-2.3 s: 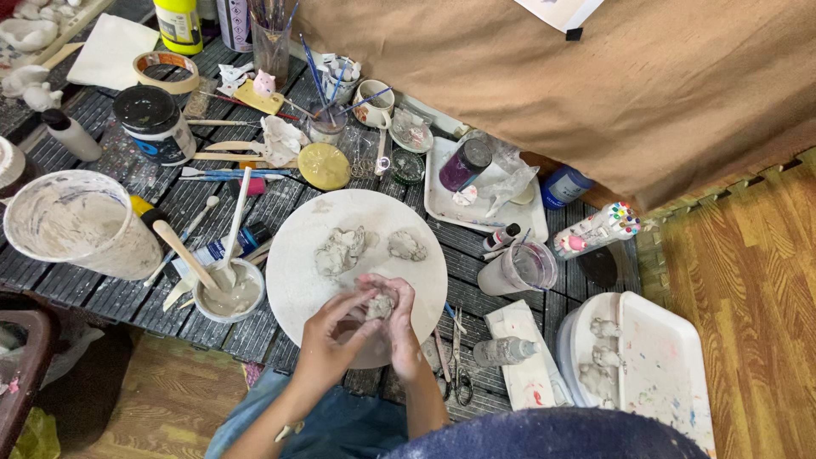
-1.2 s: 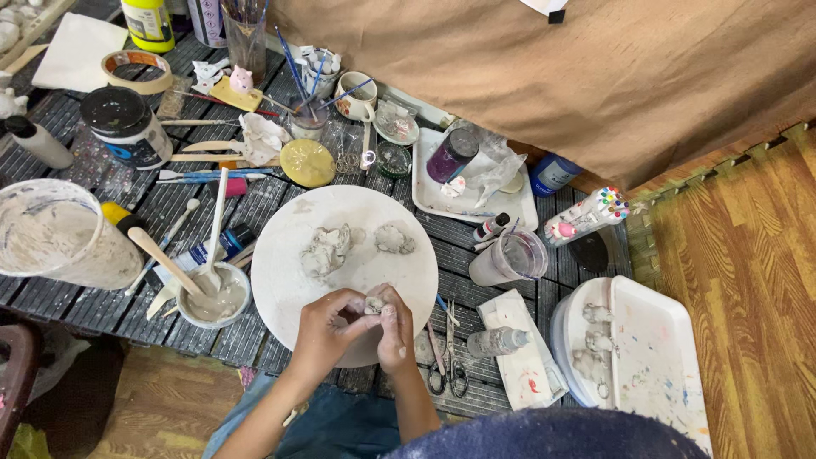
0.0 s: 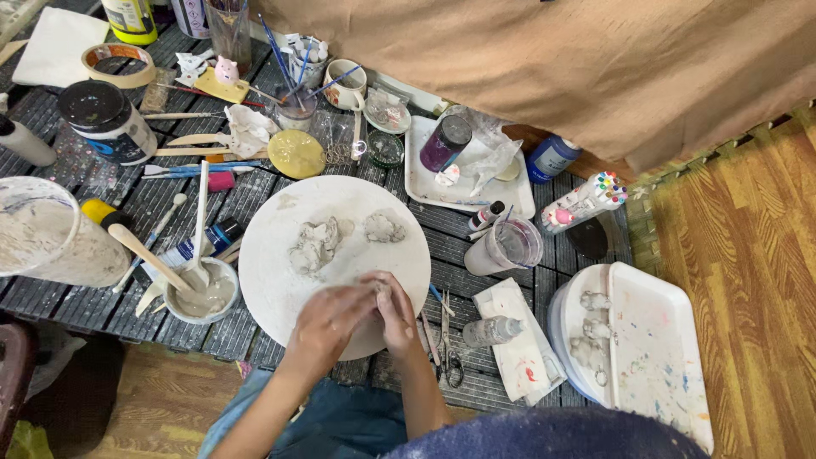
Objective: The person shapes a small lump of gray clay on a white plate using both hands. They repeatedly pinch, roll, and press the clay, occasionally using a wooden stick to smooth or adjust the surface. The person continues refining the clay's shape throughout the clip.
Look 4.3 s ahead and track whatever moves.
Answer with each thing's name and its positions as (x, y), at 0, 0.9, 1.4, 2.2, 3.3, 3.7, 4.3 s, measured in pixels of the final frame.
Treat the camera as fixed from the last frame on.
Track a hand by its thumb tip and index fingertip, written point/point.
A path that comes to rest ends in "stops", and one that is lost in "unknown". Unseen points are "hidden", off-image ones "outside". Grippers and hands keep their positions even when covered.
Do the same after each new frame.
small gray clay lump: (379, 292) (359, 285) (361, 286) (353, 288) (355, 305) (355, 313) (354, 303)
left hand: (362, 317)/(371, 301) (337, 306)/(344, 280) (361, 302)/(350, 275) (346, 303)/(344, 280) (361, 322)/(344, 310) (360, 326)/(349, 322) (343, 310)/(340, 310)
right hand: (381, 288)/(363, 280) (377, 290)/(358, 276) (366, 286)/(357, 279) (357, 293)/(355, 280) (371, 294)/(350, 310) (388, 314)/(358, 313) (367, 300)/(352, 297)

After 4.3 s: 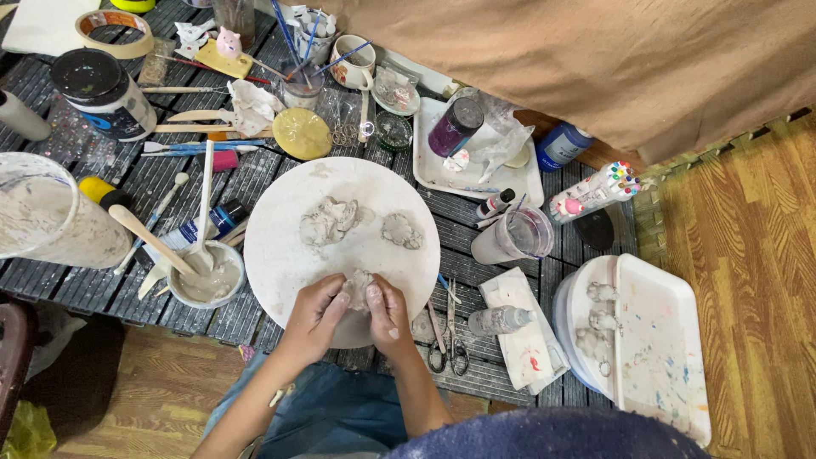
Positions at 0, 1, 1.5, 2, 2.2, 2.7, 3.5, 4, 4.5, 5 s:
small gray clay lump: (358, 288) (369, 281) (382, 289) (376, 298) (370, 301) (362, 297) (355, 283) (365, 276) (374, 272) (374, 269)
left hand: (348, 295)/(344, 296) (354, 293)/(349, 305) (370, 308)/(361, 306) (368, 310)/(358, 309) (368, 311)/(349, 311) (357, 305)/(364, 299) (337, 279)/(336, 284) (349, 293)/(352, 298) (349, 287)/(350, 287) (354, 288)/(351, 279)
right hand: (370, 286)/(355, 282) (364, 290)/(353, 302) (373, 296)/(369, 286) (400, 295)/(369, 293) (392, 284)/(362, 301) (386, 311)/(357, 293) (349, 302)/(346, 277) (386, 294)/(361, 289) (367, 286)/(360, 285) (364, 284)/(360, 276)

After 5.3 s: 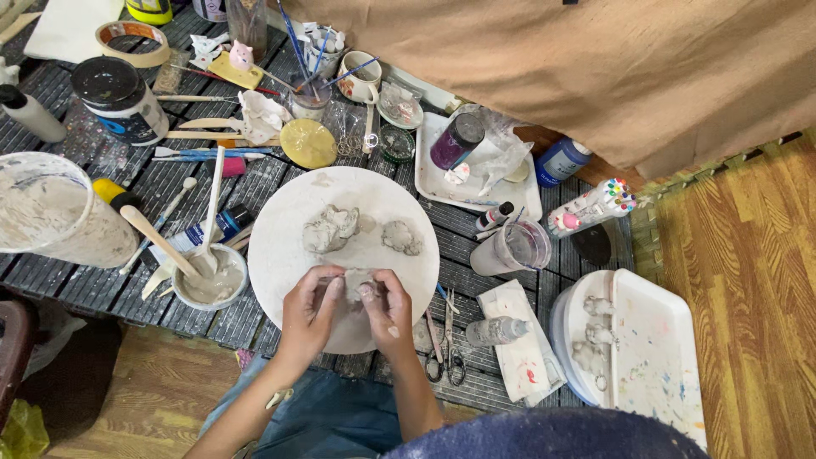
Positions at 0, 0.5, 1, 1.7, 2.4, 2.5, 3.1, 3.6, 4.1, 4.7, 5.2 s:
small gray clay lump: (358, 283) (365, 292) (366, 293) (367, 286) (381, 278) (375, 279) (371, 284) stops
left hand: (341, 283)/(343, 271) (361, 309)/(367, 301) (346, 293)/(347, 300) (350, 299)/(350, 299) (359, 308)/(353, 292) (356, 300)/(352, 284) (346, 294)/(352, 287) (356, 290)/(356, 286) (355, 295)/(349, 284) (359, 302)/(360, 285) (362, 301)/(354, 267)
right hand: (363, 286)/(364, 280) (372, 295)/(363, 284) (383, 299)/(365, 299) (386, 295)/(361, 305) (379, 287)/(368, 306) (370, 293)/(362, 304) (378, 287)/(377, 272) (373, 291)/(372, 275) (375, 291)/(376, 275) (371, 292)/(369, 278) (373, 283)/(372, 277)

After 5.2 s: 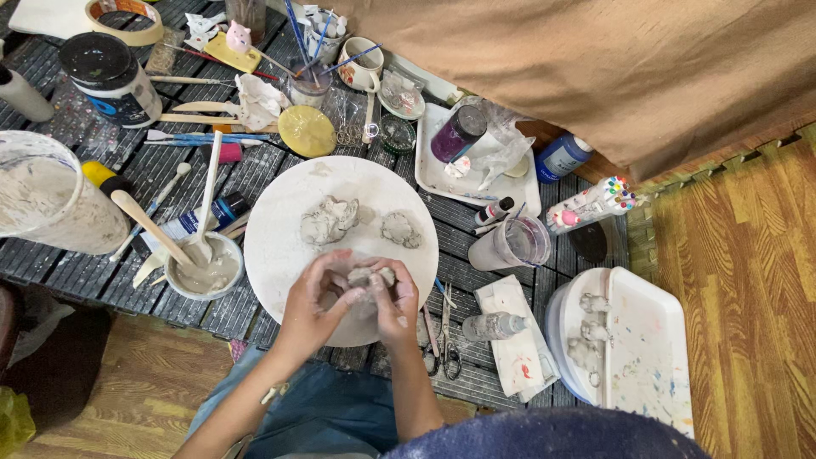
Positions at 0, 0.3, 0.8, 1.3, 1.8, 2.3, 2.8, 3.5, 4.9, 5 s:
small gray clay lump: (369, 278) (364, 285) (359, 277) (359, 277) (356, 285) (354, 292) (361, 306) (407, 286) (362, 273) (367, 273)
left hand: (358, 294)/(351, 259) (351, 293)/(353, 278) (354, 289)/(350, 265) (343, 283)/(343, 271) (339, 284)/(339, 287) (337, 285)/(340, 288) (351, 295)/(345, 304) (321, 290)/(324, 287) (352, 289)/(346, 267) (354, 289)/(349, 269)
right hand: (370, 276)/(369, 269) (365, 283)/(365, 276) (379, 277)/(368, 266) (358, 285)/(360, 270) (363, 299)/(349, 300) (350, 305)/(351, 315) (369, 296)/(358, 310) (424, 274)/(411, 271) (364, 282)/(364, 267) (366, 281)/(365, 268)

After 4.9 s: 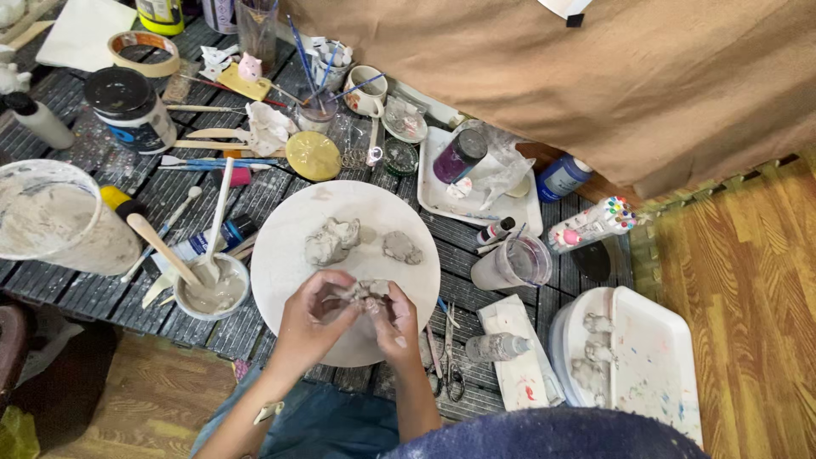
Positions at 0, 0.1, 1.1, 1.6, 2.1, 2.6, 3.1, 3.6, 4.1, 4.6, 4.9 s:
small gray clay lump: (366, 292) (370, 293) (379, 310) (372, 307) (361, 295) (359, 292) (353, 293) (371, 295) (372, 300) (367, 299) (365, 299)
right hand: (367, 301)/(367, 286) (369, 300)/(369, 286) (370, 308)/(364, 313) (387, 293)/(375, 290) (377, 289)/(367, 292) (367, 295)/(365, 293) (361, 301)/(365, 290) (382, 294)/(381, 280) (380, 295)/(381, 286) (374, 298)/(374, 288) (370, 299)/(373, 290)

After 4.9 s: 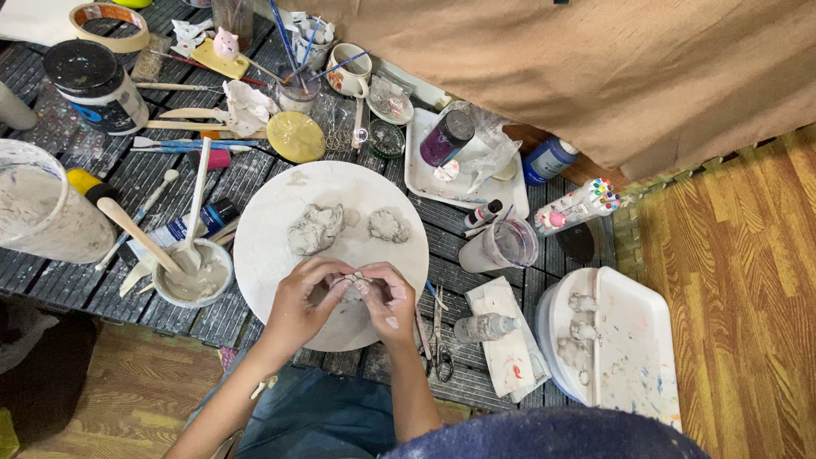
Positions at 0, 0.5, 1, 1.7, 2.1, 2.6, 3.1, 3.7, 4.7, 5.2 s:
small gray clay lump: (353, 283) (356, 277) (344, 282) (352, 269) (363, 270) (354, 270) stops
white plastic spoon: (196, 201) (196, 201) (196, 201) (196, 201) (196, 201) (196, 201) (196, 201) (234, 243) (240, 246) (235, 254)
flat wooden stirring stick: (140, 236) (140, 236) (140, 236) (140, 236) (140, 236) (140, 236) (140, 236) (143, 275) stops
left hand: (346, 286)/(350, 268) (342, 279)/(339, 266) (334, 280)/(339, 265) (343, 284)/(334, 253) (347, 289)/(344, 255) (272, 312)/(266, 294) (195, 271)/(180, 255) (191, 274)/(169, 268) stops
right hand: (359, 284)/(361, 275) (350, 284)/(352, 272) (346, 291)/(350, 273) (363, 276)/(368, 278) (389, 268)/(382, 257) (385, 265)/(383, 250) (256, 191)/(286, 150) (259, 234)/(252, 230) (271, 238)/(261, 236) (263, 247)/(251, 242)

